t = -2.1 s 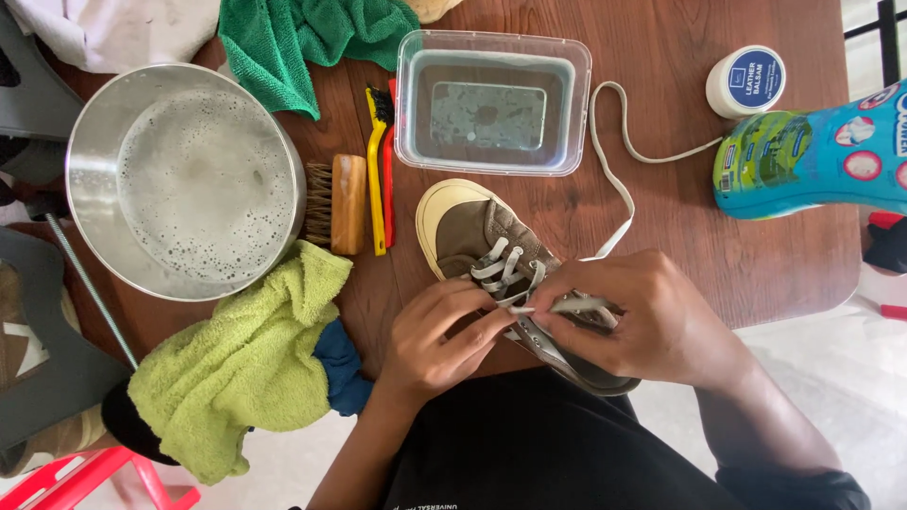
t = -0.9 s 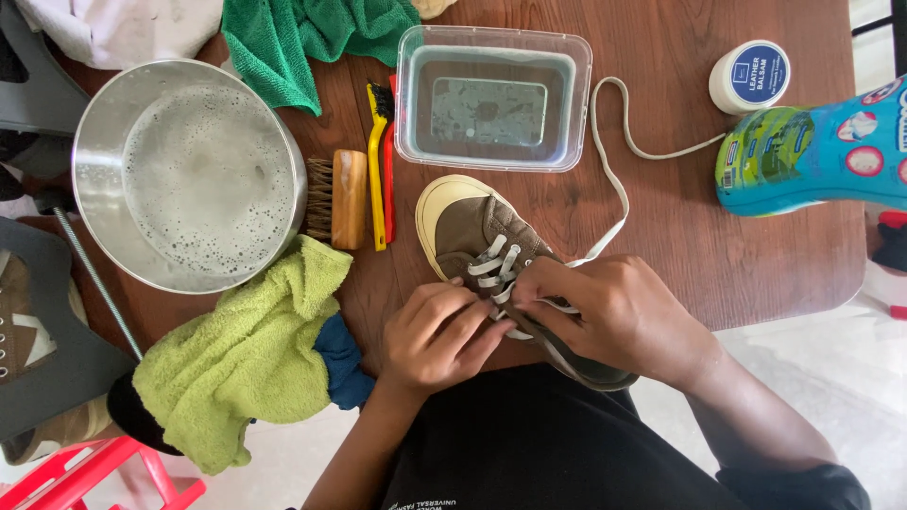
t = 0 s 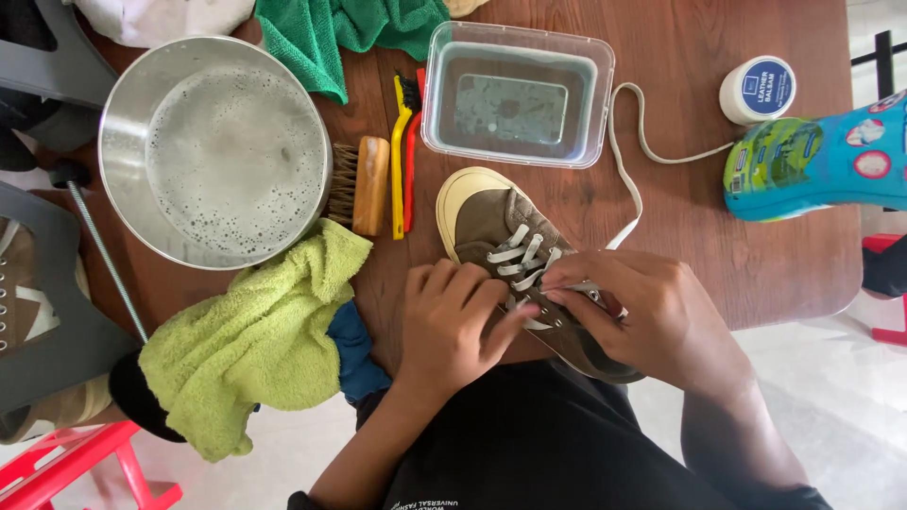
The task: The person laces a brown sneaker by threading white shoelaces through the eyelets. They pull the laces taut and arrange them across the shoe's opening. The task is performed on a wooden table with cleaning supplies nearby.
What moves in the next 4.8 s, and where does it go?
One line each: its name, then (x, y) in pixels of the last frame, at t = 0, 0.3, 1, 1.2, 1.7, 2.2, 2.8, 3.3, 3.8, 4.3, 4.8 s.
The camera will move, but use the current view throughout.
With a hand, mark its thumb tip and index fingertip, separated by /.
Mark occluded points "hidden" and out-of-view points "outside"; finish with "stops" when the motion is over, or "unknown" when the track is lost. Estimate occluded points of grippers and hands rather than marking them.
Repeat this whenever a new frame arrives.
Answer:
left hand: (541, 304)/(501, 303) (513, 299)/(500, 320) (532, 296)/(518, 314) (474, 309)/(472, 330) (517, 328)/(494, 299) (518, 337)/(493, 347) (544, 309)/(519, 321) (510, 362)/(483, 380) (571, 364)/(551, 311) (573, 349)/(540, 305) (565, 355)/(529, 300)
right hand: (556, 293)/(556, 288) (556, 299)/(555, 285) (552, 309)/(547, 287) (550, 314)/(550, 279) (564, 325)/(564, 306) (559, 319)/(584, 317) (558, 318)/(584, 320) (562, 307)/(595, 329) (605, 316)/(575, 295) (582, 296)/(554, 269) (561, 318)/(531, 281)

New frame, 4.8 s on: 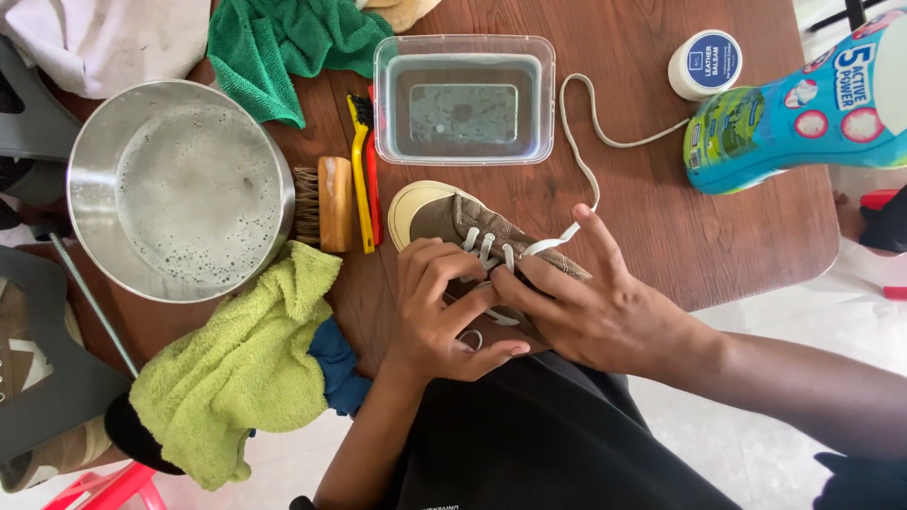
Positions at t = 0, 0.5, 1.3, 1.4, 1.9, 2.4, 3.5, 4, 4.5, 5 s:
brown sneaker: (489, 266) (498, 268) (488, 261) (485, 260) (493, 266) (484, 272) (503, 279) stops
white shoelace: (489, 251) (492, 254) (496, 240) (492, 238) (497, 243) (510, 249) (470, 321) (459, 331) (485, 308) (476, 289)
left hand: (533, 346)/(497, 296) (528, 337)/(495, 294) (540, 339)/(491, 284) (544, 336)/(493, 283) (519, 294)/(497, 295) (548, 328)/(503, 307) (479, 375)/(468, 330) (459, 416)/(472, 407) (515, 388)/(492, 313) (486, 400)/(450, 388)
right hand: (534, 309)/(501, 277) (559, 273)/(560, 285) (531, 279)/(511, 268) (524, 274)/(505, 265) (529, 295)/(521, 263) (530, 300)/(512, 269) (503, 468)/(478, 457) (522, 389)/(529, 319) (531, 476)/(526, 381) (608, 366)/(608, 364)

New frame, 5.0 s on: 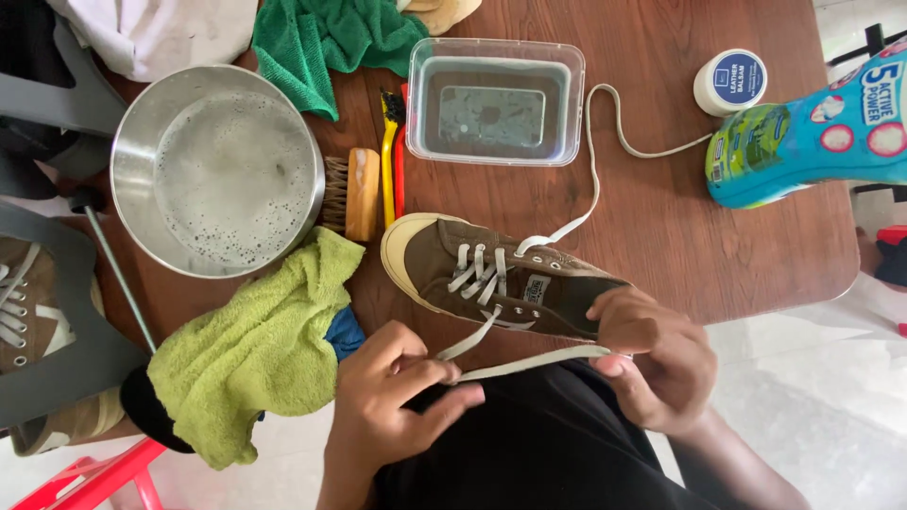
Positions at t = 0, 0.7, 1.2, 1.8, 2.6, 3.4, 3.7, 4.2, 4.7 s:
white shoelace: (483, 278) (484, 250) (497, 241) (498, 249) (501, 249) (486, 261) (486, 260) (500, 262) (503, 257)
left hand: (485, 391)/(451, 378) (507, 295)/(480, 324) (533, 260)/(496, 289) (530, 277)/(498, 306) (525, 265)/(510, 290) (497, 302)/(477, 288) (510, 313)/(493, 284) (526, 299)/(496, 284) (514, 283)/(505, 285)
right hand: (608, 360)/(608, 362) (541, 278)/(542, 239) (544, 251)/(539, 240) (544, 256)/(545, 250) (547, 251)/(530, 246) (570, 225)/(571, 235) (545, 251)/(514, 237) (691, 170)/(673, 184) (551, 249)/(525, 234)

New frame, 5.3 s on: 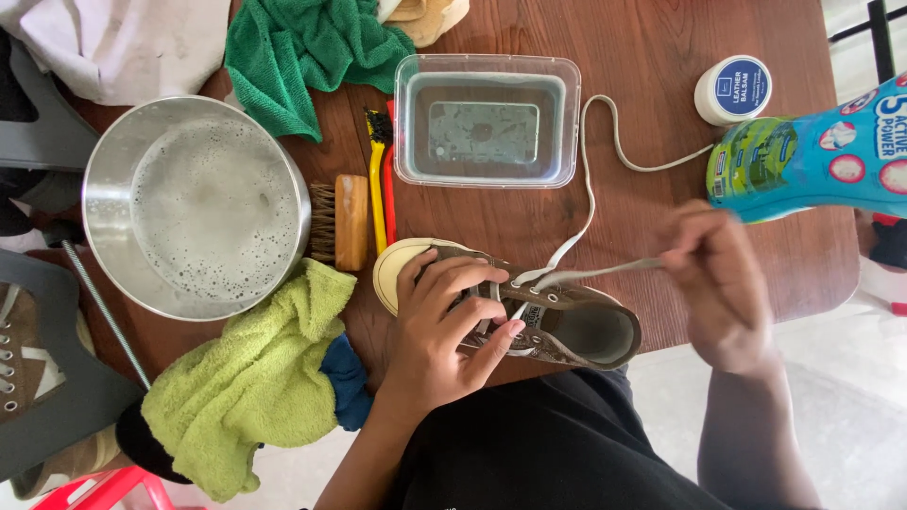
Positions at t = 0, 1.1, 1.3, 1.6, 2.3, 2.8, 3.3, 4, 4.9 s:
brown sneaker: (507, 303) (539, 296) (538, 295) (539, 291) (501, 314) (471, 309) (483, 304) (502, 315) (489, 312)
white shoelace: (513, 292) (559, 271) (562, 301) (535, 300) (481, 318) (477, 310) (483, 299) (506, 297) (490, 299)
left hand: (518, 317)/(499, 322) (535, 277)/(532, 281) (572, 315)/(561, 297) (562, 383)/(507, 396) (405, 317)/(431, 291) (504, 338)/(481, 343) (509, 328)/(473, 346) (507, 345)/(512, 331) (492, 341)/(503, 343)
right hand: (671, 257)/(681, 259) (630, 231)/(645, 237) (604, 309)/(588, 292) (640, 177)/(633, 187) (723, 373)/(689, 328) (513, 355)/(481, 300) (552, 320)/(525, 287) (548, 319)/(541, 319) (525, 333)/(522, 325)

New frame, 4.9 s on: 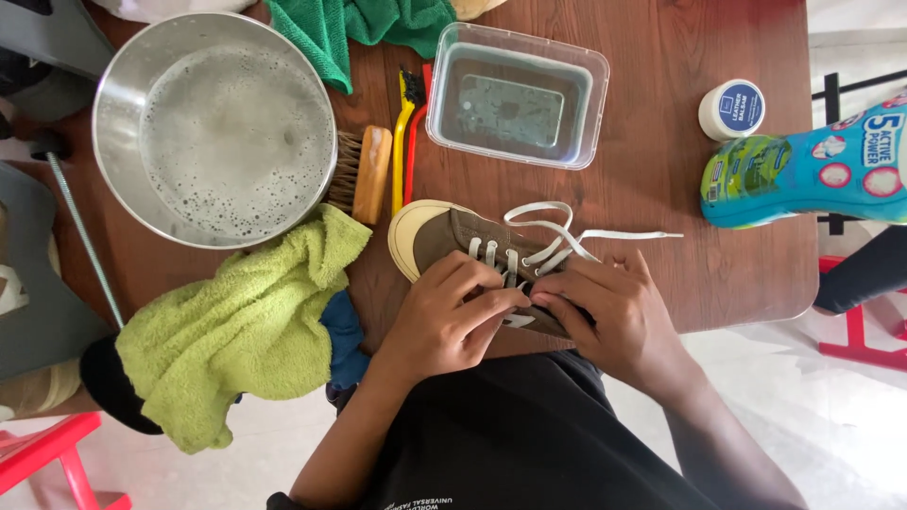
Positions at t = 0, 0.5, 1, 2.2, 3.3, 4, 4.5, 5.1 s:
brown sneaker: (510, 272) (506, 272) (513, 276) (530, 271) (527, 274) (530, 267) stops
white shoelace: (512, 261) (504, 269) (510, 267) (524, 268) (519, 273) (524, 267) (519, 264) (536, 270)
left hand: (512, 299)/(523, 301) (522, 318)/(510, 308) (546, 314)/(521, 304) (529, 315)/(521, 303) (553, 420)/(544, 386) (542, 349)/(556, 334) (513, 324)/(549, 301) (511, 271)/(538, 252)
right hand: (539, 298)/(536, 291) (553, 292)/(529, 291) (566, 288)/(533, 277) (560, 329)/(535, 321) (524, 349)/(529, 330) (532, 350)/(540, 322) (548, 342)/(542, 331) (548, 361)/(537, 352)

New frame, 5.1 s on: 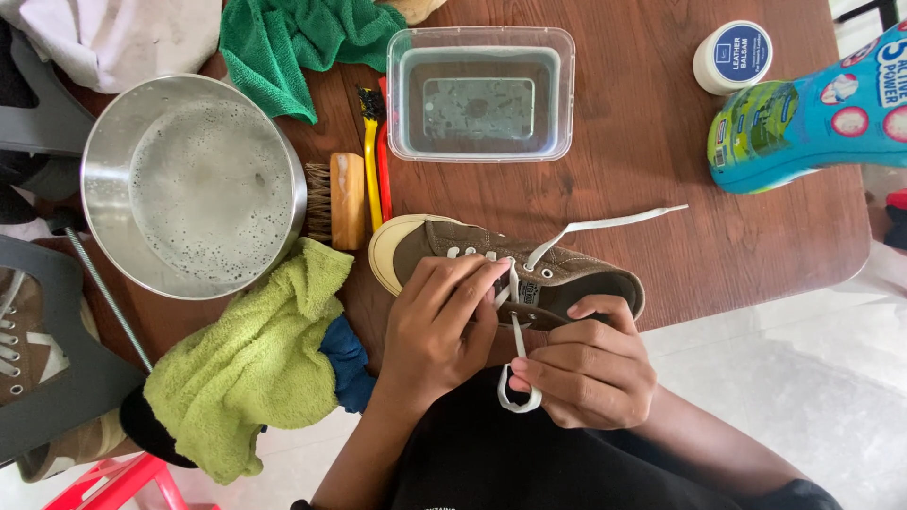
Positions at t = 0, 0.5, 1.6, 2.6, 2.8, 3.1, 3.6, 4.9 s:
white shoelace: (507, 280) (508, 276) (504, 259) (494, 266) (493, 267) (494, 269) (495, 257) (483, 271)
left hand: (483, 284)/(505, 262) (504, 268)/(516, 256) (514, 268)/(498, 268) (519, 295)/(498, 273) (517, 295)/(500, 269) (518, 291)/(505, 268) (512, 287)/(511, 274) (505, 318)/(487, 316)
right hand: (530, 375)/(519, 367) (516, 344)/(502, 343) (551, 324)/(538, 323) (517, 268)/(521, 265) (523, 309)/(500, 265) (518, 303)/(523, 259) (527, 309)/(513, 262) (513, 285)/(522, 283)

